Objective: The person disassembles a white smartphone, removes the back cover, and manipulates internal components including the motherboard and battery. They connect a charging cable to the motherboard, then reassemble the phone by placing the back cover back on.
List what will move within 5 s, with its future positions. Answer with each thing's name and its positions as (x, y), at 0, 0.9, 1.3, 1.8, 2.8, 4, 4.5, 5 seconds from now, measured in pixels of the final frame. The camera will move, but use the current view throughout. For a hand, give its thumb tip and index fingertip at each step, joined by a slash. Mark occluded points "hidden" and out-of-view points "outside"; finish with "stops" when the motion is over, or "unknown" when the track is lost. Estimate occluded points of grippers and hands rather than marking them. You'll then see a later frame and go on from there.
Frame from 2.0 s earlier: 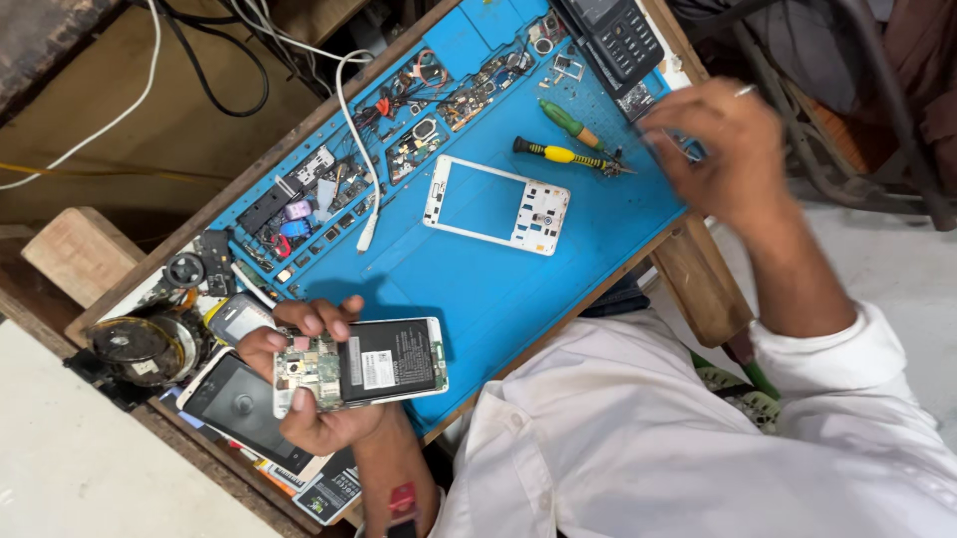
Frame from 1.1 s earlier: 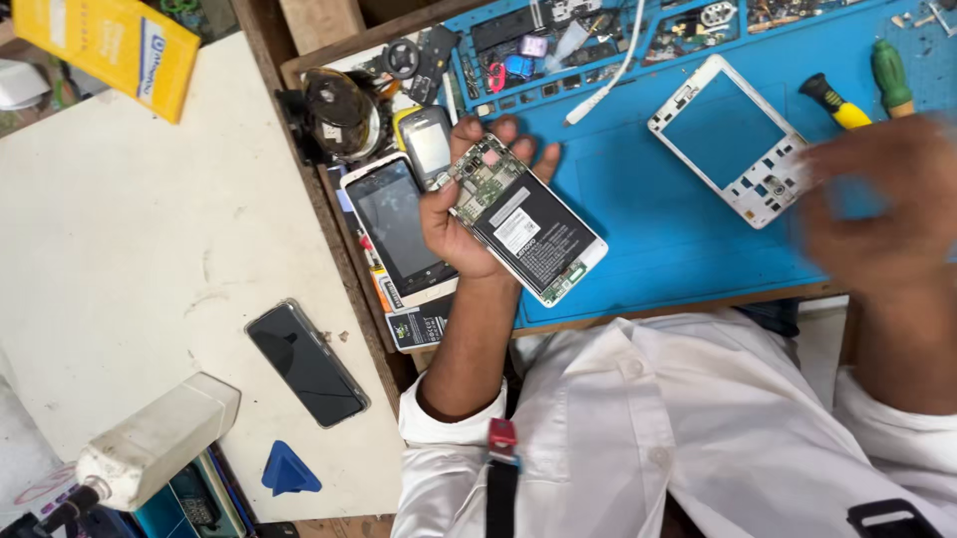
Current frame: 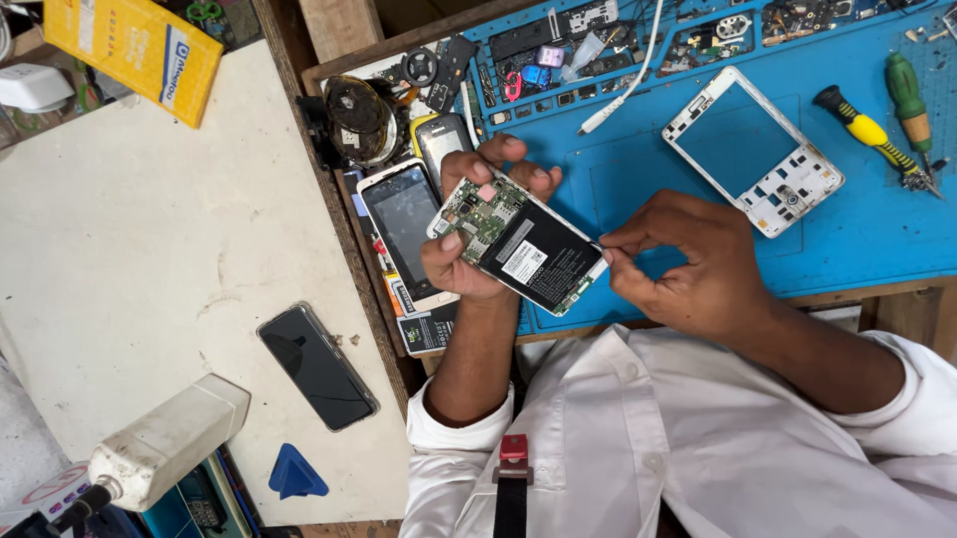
opened white smartphone with black battery: (520, 239) (519, 236) (511, 232) (505, 227) (503, 229) (493, 236) (495, 236) (578, 261)
green phone motherboard: (478, 211) (479, 209) (470, 209) (465, 209) (459, 196) (448, 207) (460, 201) (578, 223)
left hand: (455, 235)/(484, 185) (468, 226)/(487, 185) (463, 225)/(476, 182) (465, 222)/(470, 179) (435, 204)/(453, 163) (436, 215)/(448, 179) (451, 211)/(456, 154) (545, 182)/(598, 123)
right hand: (612, 256)/(611, 240) (607, 238)/(606, 225) (576, 289)/(570, 278) (570, 278)/(568, 271) (570, 265)/(576, 274) (574, 271)/(558, 276) (627, 238)/(615, 243) (584, 260)/(579, 195)

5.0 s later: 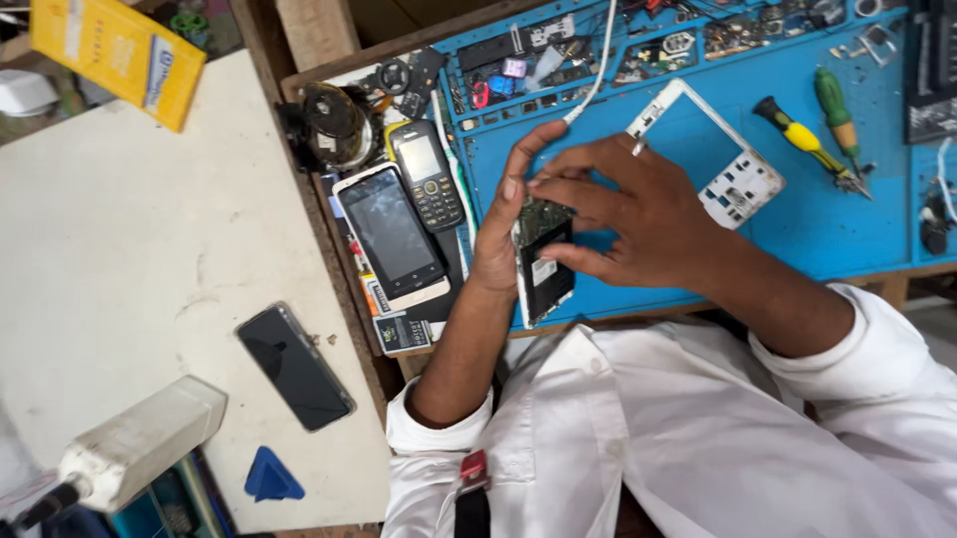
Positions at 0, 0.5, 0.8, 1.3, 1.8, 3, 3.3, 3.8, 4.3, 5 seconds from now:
opened white smartphone with black battery: (544, 257) (558, 248) (563, 247) (551, 257) (557, 226) (525, 231) (523, 239) (541, 206) (540, 207) (557, 214)
green phone motherboard: (543, 220) (566, 232) (570, 238) (564, 253) (577, 268) (533, 226) (536, 240) (576, 255) stops
left hand: (510, 181)/(560, 128) (543, 181)/(580, 145) (541, 192)/(590, 157) (536, 203)/(580, 154) (564, 227)/(566, 144) (497, 167)/(547, 125) (507, 188)/(544, 124) (548, 225)/(560, 133) (549, 232)/(556, 138) (529, 245)/(557, 184)
right hand: (549, 255)/(541, 192) (591, 233)/(583, 212) (594, 254)/(589, 226) (571, 276)/(559, 242) (583, 266)/(569, 258) (532, 242)/(524, 220) (540, 248)/(535, 233) (557, 263)/(562, 242) (562, 237)/(566, 232) (573, 249)/(577, 243)

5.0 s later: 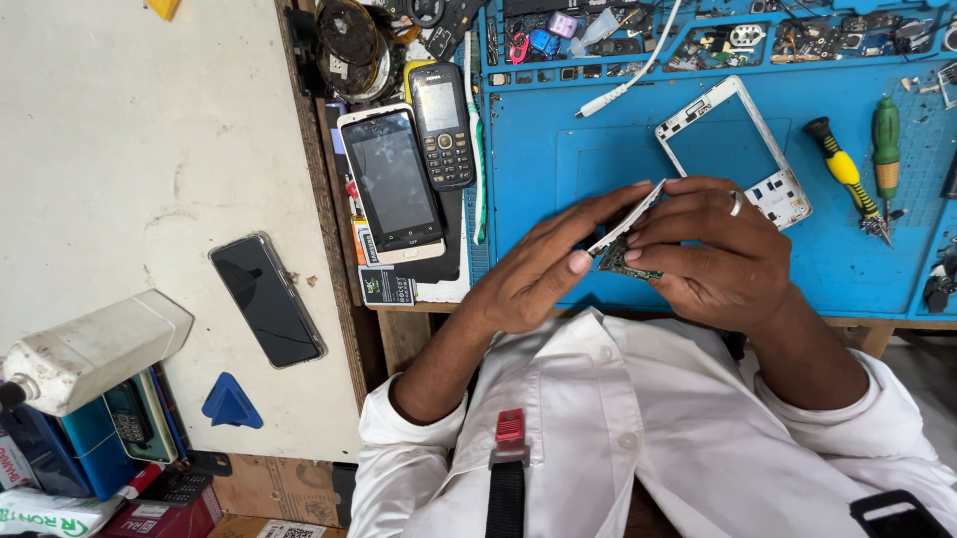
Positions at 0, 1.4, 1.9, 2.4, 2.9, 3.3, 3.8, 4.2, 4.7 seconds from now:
green phone motherboard: (630, 265) (624, 272) (616, 270) (620, 284) (625, 287) (629, 279) (636, 277) stops
left hand: (587, 254)/(626, 189) (590, 278)/(622, 197) (579, 276)/(619, 201) (579, 287)/(624, 208) (587, 285)/(630, 211) (587, 277)/(631, 203) (593, 275)/(631, 201) (592, 274)/(630, 199) (596, 279)/(622, 190)
right hand: (623, 264)/(633, 260) (607, 264)/(615, 255) (613, 267)/(624, 266) (608, 269)/(610, 267) (609, 270)/(617, 270) (609, 261)/(620, 265) stops

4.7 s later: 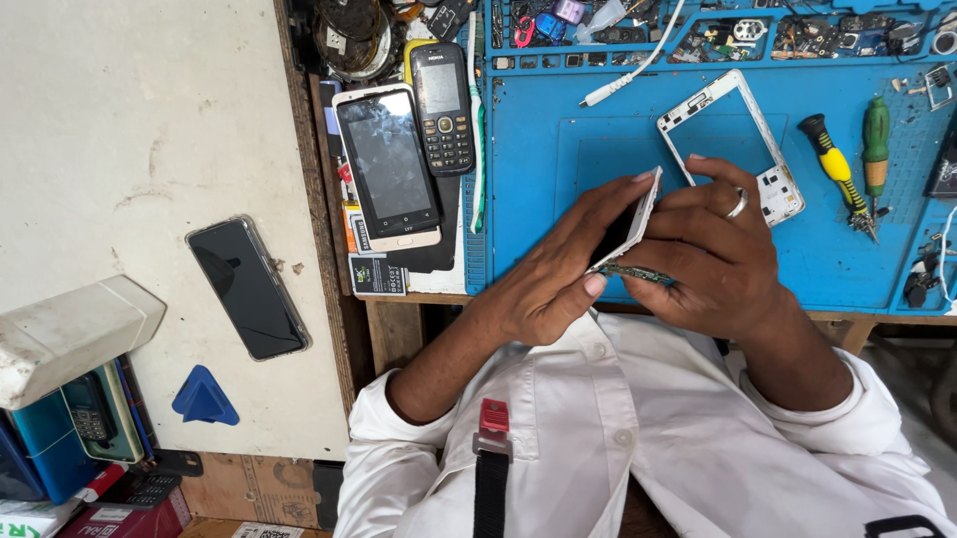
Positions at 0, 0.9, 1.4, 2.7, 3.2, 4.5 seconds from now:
green phone motherboard: (641, 273) (654, 258) (652, 257) (654, 248) (647, 242) (642, 236)
left hand: (602, 276)/(628, 187) (612, 285)/(629, 170) (608, 286)/(629, 167) (607, 280)/(615, 162) (607, 278)/(622, 159) (610, 274)/(632, 162)
right hand: (612, 261)/(624, 258) (625, 267)/(637, 245) (623, 266)/(636, 242) (617, 256)/(635, 233) stops

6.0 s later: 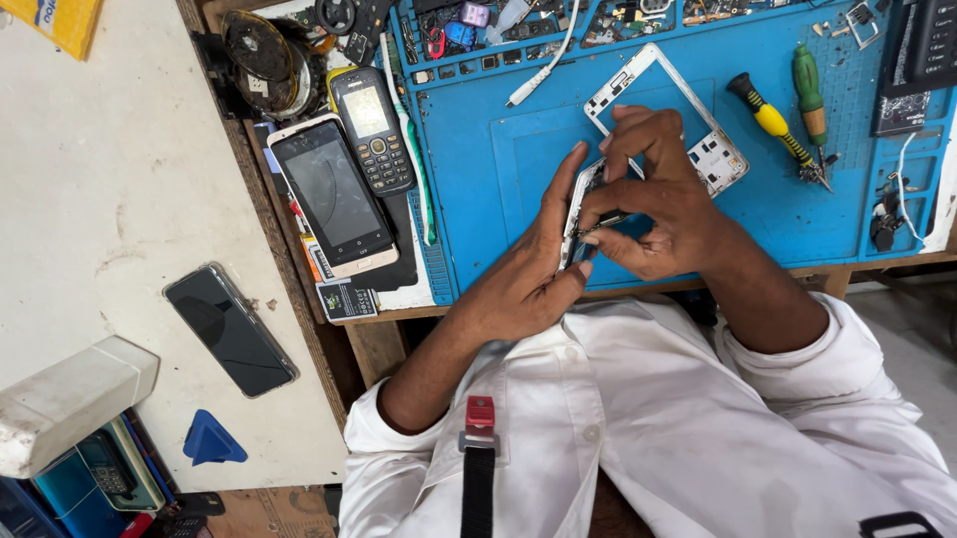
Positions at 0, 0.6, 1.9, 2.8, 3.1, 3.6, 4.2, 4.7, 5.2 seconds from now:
green phone motherboard: (603, 221) (586, 192) (585, 186) (583, 189) (584, 193) (585, 189) (583, 181) (587, 192) (591, 223)
left hand: (579, 272)/(570, 148) (576, 262)/(572, 140) (582, 240)/(582, 141) (545, 224)/(594, 159) (539, 220)/(595, 162) (562, 249)/(588, 173) (559, 241)/(585, 167) (563, 245)/(593, 165) (584, 254)/(610, 168)
right hand: (584, 250)/(587, 223) (609, 181)/(618, 153) (621, 181)/(622, 156) (620, 173)/(625, 168) (624, 177)/(627, 173) (586, 205)/(595, 166) (597, 189)/(596, 149) (622, 166)/(611, 163) (600, 237)/(609, 197)

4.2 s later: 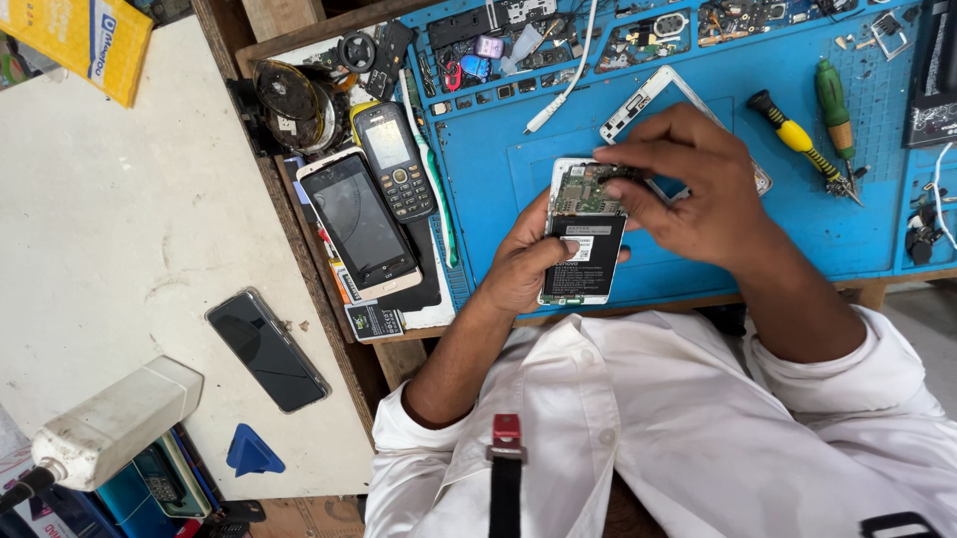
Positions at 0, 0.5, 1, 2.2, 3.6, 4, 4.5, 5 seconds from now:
opened white smartphone with black battery: (585, 232) (585, 234) (592, 230) (596, 230) (593, 203) stops
green phone motherboard: (592, 190) (597, 199) (601, 230) (596, 275) (606, 241) (599, 238) (603, 242) (609, 237)
left hand: (572, 248)/(597, 175) (576, 252)/(604, 173) (596, 260)/(618, 176) (605, 254)/(608, 189) (578, 247)/(594, 166) (579, 255)/(600, 156) (578, 252)/(602, 153) (584, 263)/(599, 151)
right hand: (606, 197)/(603, 158) (631, 173)/(620, 171) (610, 243)/(617, 204) (587, 262)/(589, 258) (596, 235)/(595, 228) stops

